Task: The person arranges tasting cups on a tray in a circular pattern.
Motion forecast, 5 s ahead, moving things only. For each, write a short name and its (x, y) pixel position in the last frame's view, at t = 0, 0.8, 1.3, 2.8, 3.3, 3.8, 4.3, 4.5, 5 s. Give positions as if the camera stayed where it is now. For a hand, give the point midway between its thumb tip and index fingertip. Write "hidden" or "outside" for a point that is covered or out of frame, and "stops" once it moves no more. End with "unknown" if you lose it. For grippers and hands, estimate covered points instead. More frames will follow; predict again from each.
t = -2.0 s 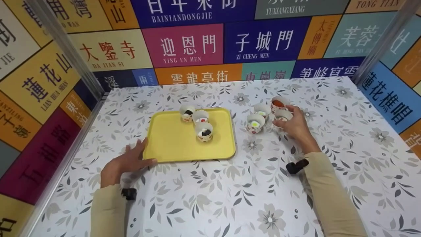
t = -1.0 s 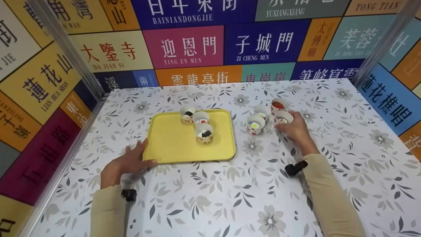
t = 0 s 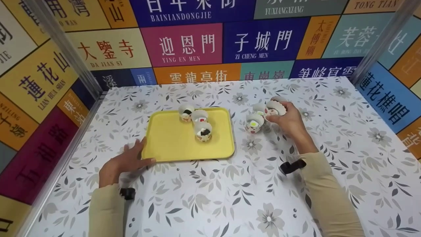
paper cup with pink and white sushi roll: (274, 111) (247, 122) (235, 127) (202, 146) (198, 146) stops
right hand: (276, 107) (250, 117) (237, 123) (207, 143) (207, 142) (207, 140) (219, 132) (226, 129) (244, 119)

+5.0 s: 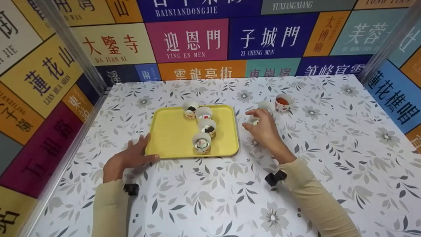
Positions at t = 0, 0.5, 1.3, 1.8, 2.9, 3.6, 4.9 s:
paper cup with yellow-topped food: (255, 122) (255, 122) (258, 123) (258, 123) (254, 121) (232, 121) (181, 129)
right hand: (249, 116) (261, 112) (263, 116) (263, 118) (259, 117) (235, 115) (184, 127)

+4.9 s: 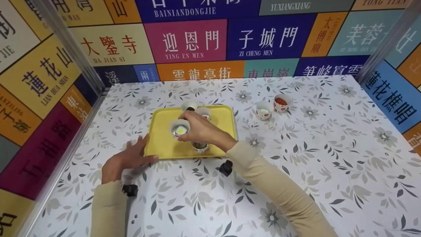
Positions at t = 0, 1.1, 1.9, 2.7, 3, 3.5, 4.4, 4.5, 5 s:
paper cup with yellow-topped food: (180, 130) (181, 137) stops
right hand: (183, 127) (186, 132) (187, 131) (211, 113) (225, 109) (245, 104) (265, 99) stops

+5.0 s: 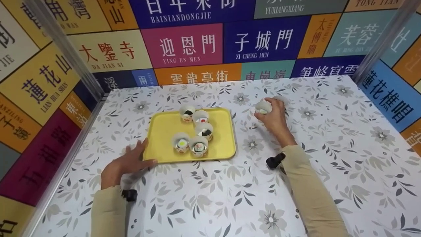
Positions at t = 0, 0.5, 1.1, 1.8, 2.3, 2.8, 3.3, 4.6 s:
paper cup with pale green food: (263, 109) (264, 109) (264, 109) (261, 109) (259, 110) (258, 110) (247, 111) (191, 108)
right hand: (264, 103) (265, 105) (266, 107) (266, 104) (264, 105) (262, 104) (251, 104) (194, 101)

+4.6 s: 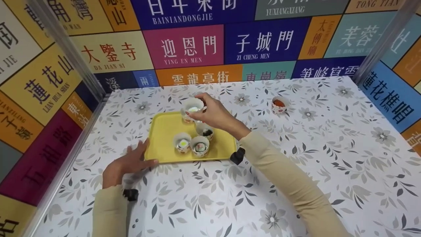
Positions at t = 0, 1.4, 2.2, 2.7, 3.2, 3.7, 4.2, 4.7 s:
paper cup with pale green food: (193, 108) (171, 127) (172, 132) stops
right hand: (196, 102) (174, 122) (177, 121) (183, 111) (209, 103) (237, 97) (267, 99) (281, 97)

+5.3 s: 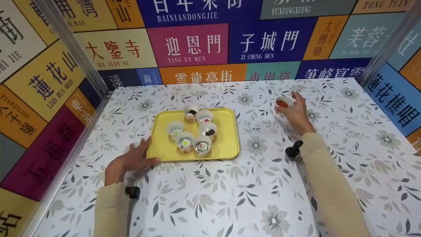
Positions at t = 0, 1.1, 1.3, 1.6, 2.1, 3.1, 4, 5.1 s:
paper cup with red-orange food: (284, 105) (281, 105) (279, 102) (272, 100) (255, 95) (209, 95) (177, 108) (175, 113)
right hand: (288, 96) (286, 100) (283, 97) (275, 94) (258, 90) (211, 92) (179, 107) (179, 112)

